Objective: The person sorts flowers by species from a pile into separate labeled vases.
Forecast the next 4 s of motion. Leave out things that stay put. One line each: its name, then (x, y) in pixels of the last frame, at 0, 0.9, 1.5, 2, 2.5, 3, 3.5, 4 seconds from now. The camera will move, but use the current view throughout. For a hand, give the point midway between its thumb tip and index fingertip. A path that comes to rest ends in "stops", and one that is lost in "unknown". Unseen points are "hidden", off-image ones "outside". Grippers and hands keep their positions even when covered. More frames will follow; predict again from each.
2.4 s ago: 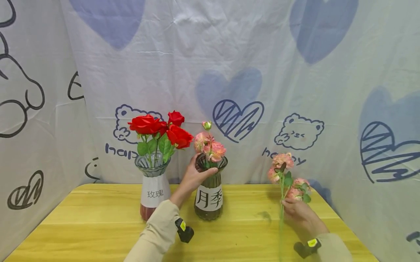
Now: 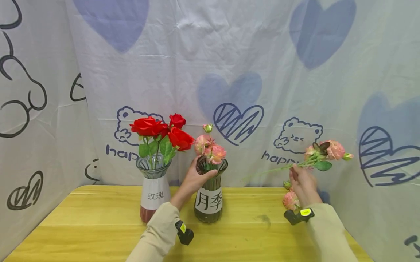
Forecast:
pink rose stem with bud: (316, 156) (296, 140) (283, 127) (269, 119) (237, 117) (229, 120) (225, 140) (225, 138)
right hand: (289, 162) (269, 146) (256, 140) (245, 137) (228, 142) (225, 143) (230, 152) (252, 159)

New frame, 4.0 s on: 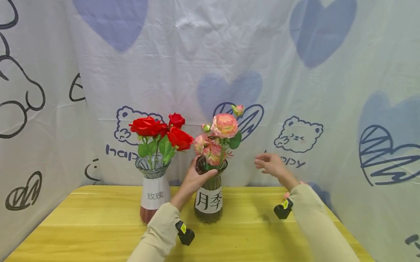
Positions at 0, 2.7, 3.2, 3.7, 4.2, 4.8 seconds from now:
pink rose stem with bud: hidden hidden (307, 200) (306, 196) (321, 179) (325, 169)

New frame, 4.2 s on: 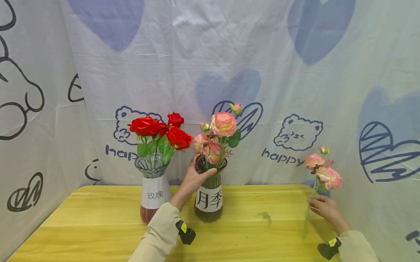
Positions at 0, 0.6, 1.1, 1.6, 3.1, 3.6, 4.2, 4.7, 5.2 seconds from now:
pink rose stem with bud: (320, 177) (324, 166) (319, 159) (315, 152) (296, 132) (280, 136) (266, 132) (247, 136) (246, 144)
right hand: (303, 196) (306, 186) (299, 179) (292, 169) (264, 137) (249, 141) (235, 147) (223, 157) (219, 160)

